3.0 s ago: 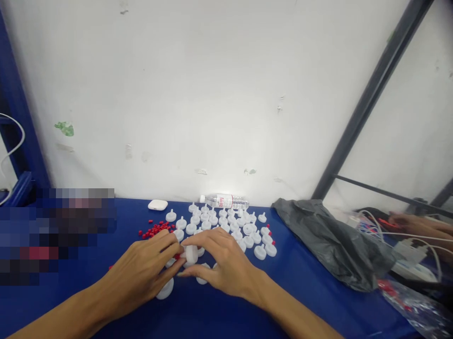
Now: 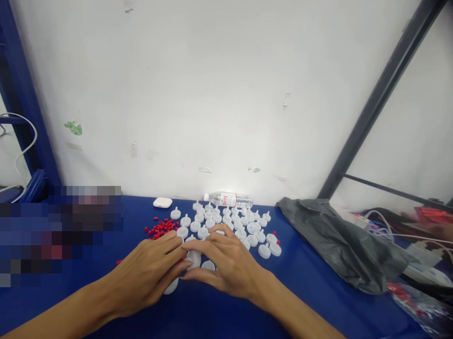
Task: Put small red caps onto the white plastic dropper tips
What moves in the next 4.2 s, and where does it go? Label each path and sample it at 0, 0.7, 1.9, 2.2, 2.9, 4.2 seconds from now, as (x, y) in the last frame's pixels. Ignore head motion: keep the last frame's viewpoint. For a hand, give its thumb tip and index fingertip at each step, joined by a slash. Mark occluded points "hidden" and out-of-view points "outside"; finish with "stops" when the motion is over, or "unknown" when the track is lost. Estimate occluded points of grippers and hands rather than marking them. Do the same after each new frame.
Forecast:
white plastic dropper tip: (193, 259) (270, 217) (266, 220) (242, 210) (196, 252) (267, 235)
small red cap: hidden (274, 212) (273, 216) (239, 202) hidden hidden
left hand: (180, 260)/(182, 272) (161, 221)/(161, 231) (161, 230)/(161, 237) (164, 225)/(164, 233) (183, 249)/(173, 274) (171, 231)/(173, 236)
right hand: (181, 279)/(180, 246) (271, 219)/(270, 218) (265, 221)/(268, 220) (238, 211)/(238, 206) (193, 259)/(191, 247) (267, 232)/(276, 233)

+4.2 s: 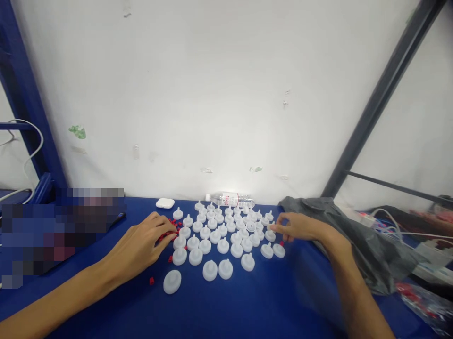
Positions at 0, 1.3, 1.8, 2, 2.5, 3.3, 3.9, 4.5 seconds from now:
white dropper tip with red cap: (279, 250) (286, 261) (256, 222) (232, 225) (199, 260) (269, 234) hidden hidden
left hand: (174, 231)/(176, 236) (172, 234)/(175, 242) (176, 234)/(179, 242) (178, 237)/(184, 239) (194, 260)/(190, 270) (170, 231)/(172, 238) (174, 233)/(176, 240) (154, 209)/(163, 212)
right hand: (270, 232)/(279, 233) (289, 267)/(281, 249) (255, 226)/(251, 218) (231, 225)/(231, 209) (196, 268)/(182, 253) (262, 232)/(268, 233) (261, 206)/(273, 219) (267, 200)/(259, 208)

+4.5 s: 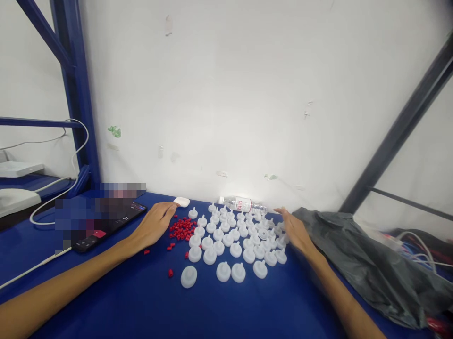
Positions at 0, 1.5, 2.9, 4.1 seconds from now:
left hand: (174, 205)/(179, 209) (172, 210)/(173, 208) (179, 219)/(178, 211) (176, 219)/(178, 212)
right hand: (281, 208)/(272, 215) (280, 222)/(277, 224) unknown

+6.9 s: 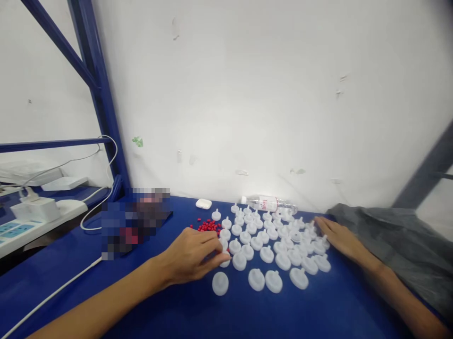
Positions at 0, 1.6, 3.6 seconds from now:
white plastic dropper tip: (220, 283) hidden (245, 281)
right hand: (315, 219)/(311, 224) (315, 224)/(311, 227) (240, 287)/(236, 277)

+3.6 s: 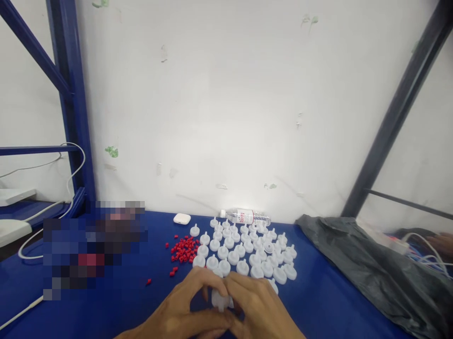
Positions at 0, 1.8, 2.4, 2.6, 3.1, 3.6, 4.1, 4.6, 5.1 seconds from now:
white plastic dropper tip: (222, 299) (215, 304) (249, 269) (289, 260) (297, 286) stops
white plastic dropper tip: (233, 296) (233, 296) (233, 296) (233, 296) (233, 296) (232, 294) (226, 303) (225, 301) (231, 293)
small red cap: hidden (218, 324) (252, 277) (295, 261) (300, 276) stops
left hand: (222, 329)/(233, 317) (215, 335)/(226, 280) (209, 291)/(224, 272) (208, 282)/(221, 280) (192, 269)/(193, 268) (190, 276)/(195, 275) (189, 275)/(194, 281) (213, 283)/(227, 287) (221, 295)/(232, 305)
right hand: (217, 308)/(213, 297) (212, 311)/(203, 306) (240, 271)/(236, 258) (283, 261)/(282, 254) (294, 277)/(295, 275) (233, 311)/(228, 292) (227, 312)/(218, 293) (222, 316)/(221, 297) (227, 296)/(232, 296)

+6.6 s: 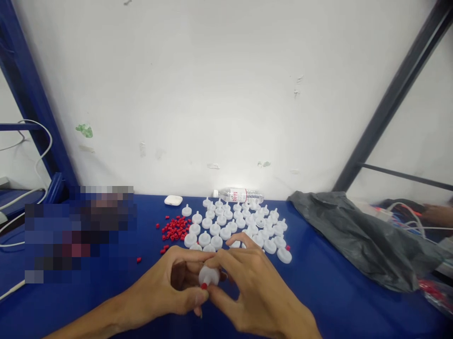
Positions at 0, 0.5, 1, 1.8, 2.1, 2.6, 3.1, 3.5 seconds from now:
white plastic dropper tip: (209, 276) (287, 228) (300, 252) stops
white plastic dropper tip: (236, 268) (236, 268) (236, 268) (221, 272) (215, 268) (217, 261) (211, 261) (200, 277)
small red cap: (205, 285) (287, 222) (293, 230) (304, 245) stops
small red cap: (139, 260) hidden hidden hidden (203, 249) (205, 251) hidden hidden
left hand: (211, 302)/(225, 280) (178, 237)/(174, 252) unknown
right hand: (208, 282)/(208, 282) (286, 224)/(285, 228) (302, 242)/(301, 242) (224, 280)/(217, 267) (213, 278)/(207, 262) (212, 270)/(209, 256) (208, 274)/(201, 253) (193, 290)/(197, 271)

